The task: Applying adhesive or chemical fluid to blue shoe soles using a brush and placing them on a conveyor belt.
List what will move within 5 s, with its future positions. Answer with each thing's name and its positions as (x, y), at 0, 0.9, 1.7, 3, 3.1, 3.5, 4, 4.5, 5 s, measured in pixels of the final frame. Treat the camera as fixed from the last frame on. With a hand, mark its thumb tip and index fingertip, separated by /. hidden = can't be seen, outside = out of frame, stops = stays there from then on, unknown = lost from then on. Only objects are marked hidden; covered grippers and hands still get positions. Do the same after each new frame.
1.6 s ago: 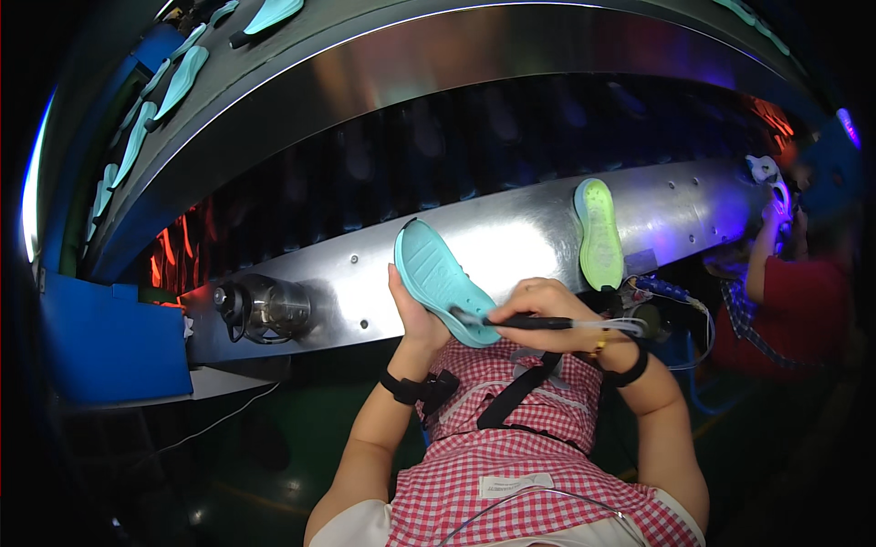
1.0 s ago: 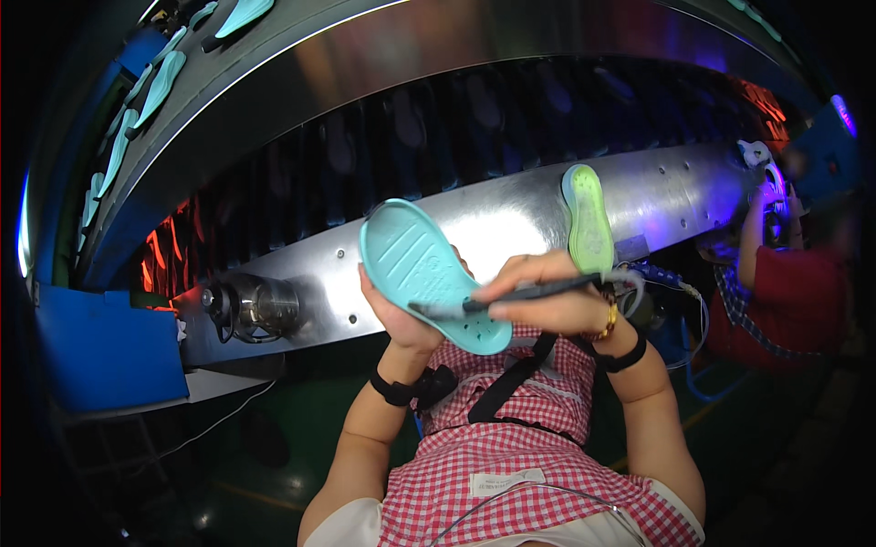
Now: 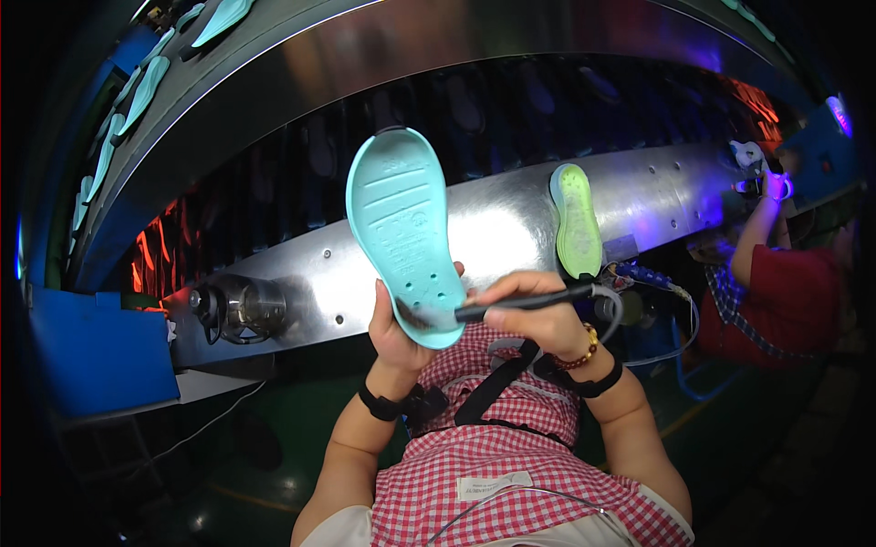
light blue shoe sole: (405, 238) (481, 281) (405, 287) (383, 245) (382, 235) (407, 213) (410, 195) (485, 257) (473, 259)
black-handled glue brush: (506, 306) (536, 314) (546, 329) (511, 289) (504, 285) (492, 297) (503, 304) (525, 299) (556, 282)
left hand: (354, 280)/(410, 237) (446, 273)/(470, 270) (328, 251)/(391, 244) (285, 249)/(370, 188) (300, 247)/(370, 189) (355, 252)/(397, 209) (342, 238)/(385, 196) (445, 244)/(466, 233) (445, 245)/(460, 239)
right hand: (488, 320)/(476, 300) (536, 327)/(517, 319) (532, 346)/(522, 326) (513, 306)/(501, 287) (509, 298)/(494, 276) (487, 309)/(474, 286) (489, 325)/(472, 307) (523, 311)/(503, 307) (556, 294)/(534, 288)

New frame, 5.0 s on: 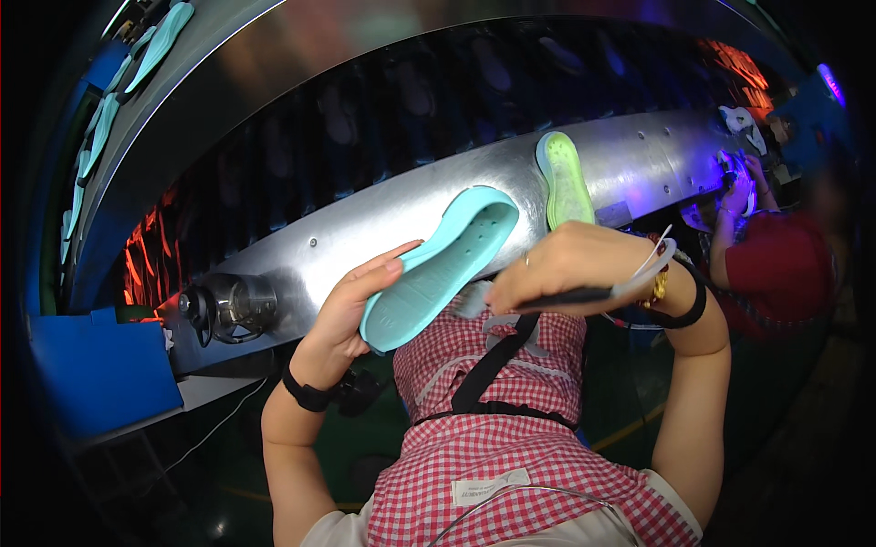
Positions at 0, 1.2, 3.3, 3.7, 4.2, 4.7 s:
light blue shoe sole: (438, 271) (400, 241) hidden hidden hidden hidden
light blue shoe sole: hidden hidden (398, 329) (445, 310) (405, 291) (402, 292)
black-handled glue brush: (537, 299) (492, 302) (695, 218) (494, 251) (439, 313) (455, 313)
left hand: (401, 260)/(423, 246) (357, 252)/(391, 220) (294, 365)/(445, 269) (347, 282)/(450, 253) (337, 276)/(397, 247) (323, 270)/(397, 237)
right hand: (536, 314)/(508, 309) (466, 306)/(452, 283) (700, 221)/(688, 202) (491, 265)/(473, 240) (424, 325)/(408, 298) (437, 335)/(417, 313)

